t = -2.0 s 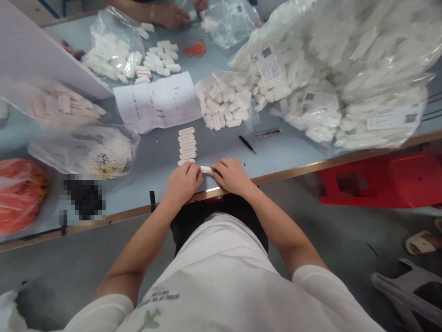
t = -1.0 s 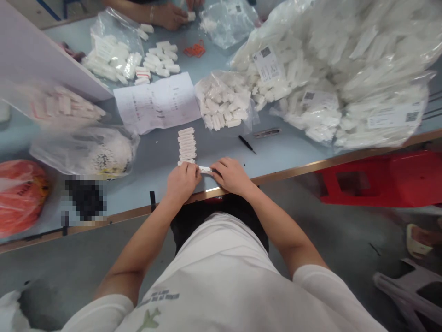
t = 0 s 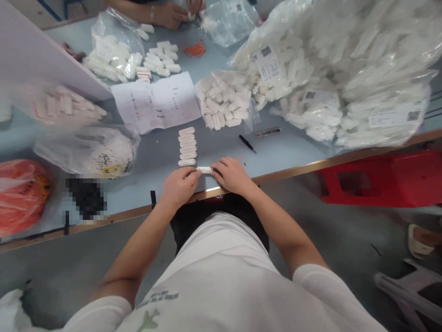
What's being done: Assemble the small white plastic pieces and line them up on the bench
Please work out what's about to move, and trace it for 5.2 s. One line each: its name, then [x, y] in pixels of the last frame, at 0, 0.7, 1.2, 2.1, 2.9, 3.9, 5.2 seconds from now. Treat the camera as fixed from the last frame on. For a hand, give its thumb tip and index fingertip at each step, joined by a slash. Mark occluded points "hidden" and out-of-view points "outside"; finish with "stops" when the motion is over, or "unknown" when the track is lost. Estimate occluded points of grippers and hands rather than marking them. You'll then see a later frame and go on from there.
left hand: [197, 176]/[200, 174] [194, 174]/[199, 169] [161, 148]/[162, 143] [177, 165]/[173, 164] [193, 173]/[196, 171] [196, 172]/[198, 171] [195, 177]/[201, 170]

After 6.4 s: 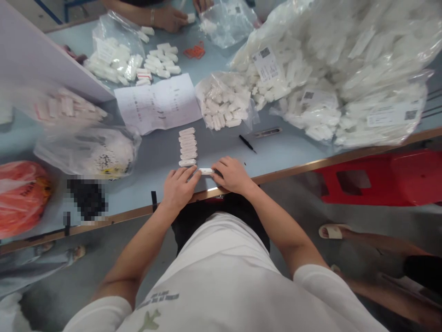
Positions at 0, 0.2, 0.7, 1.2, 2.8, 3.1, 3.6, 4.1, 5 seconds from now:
white oblong plastic piece: [206, 172] [206, 171] [206, 171] [207, 171] [192, 178] stops
left hand: [195, 176]/[201, 173] [195, 177]/[200, 173] [197, 177]/[202, 173] [200, 178]/[204, 172] [119, 160]/[120, 162] [107, 158]/[113, 158] [106, 156]/[111, 155] [161, 167]/[166, 169] [156, 174]/[157, 172]

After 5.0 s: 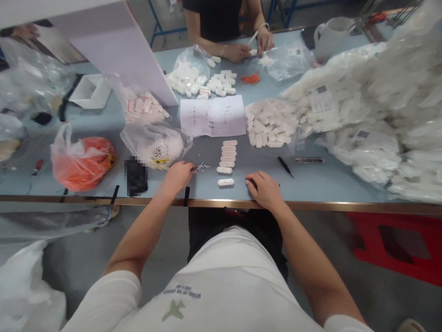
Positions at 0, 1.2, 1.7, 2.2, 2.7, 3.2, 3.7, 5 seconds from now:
left hand: [194, 170]/[194, 169] [227, 199]/[224, 200] [230, 197]/[225, 201] [218, 187]/[220, 186] [218, 185]/[224, 178] [219, 185]/[225, 179] [218, 185]/[224, 179] [219, 183]/[221, 177]
right hand: [249, 181]/[247, 180] [230, 198]/[224, 199] [230, 197]/[227, 200] [238, 183]/[234, 184] [237, 184]/[234, 185] [239, 185]/[235, 180] [239, 188]/[233, 182] [238, 180]/[234, 180]

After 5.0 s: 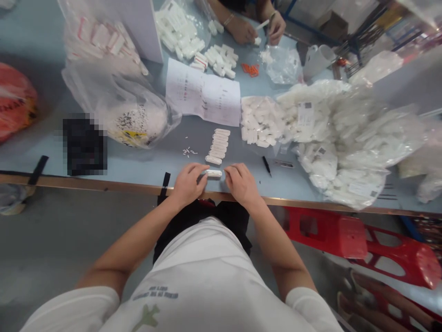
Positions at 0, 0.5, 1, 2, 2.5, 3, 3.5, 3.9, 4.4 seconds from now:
left hand: [206, 174]/[208, 168] [211, 177]/[213, 171] [211, 178]/[213, 173] [211, 178]/[213, 175] [212, 178]/[213, 175] [211, 179]/[213, 176] [210, 178]/[212, 175] [211, 182]/[217, 176] [211, 178]/[212, 169]
right hand: [227, 173]/[222, 173] [224, 178]/[220, 176] [225, 177]/[219, 174] [225, 182]/[219, 175] [222, 177]/[220, 176] [223, 179]/[219, 174] [232, 178]/[225, 169] [268, 168]/[269, 163] [265, 165]/[266, 165]

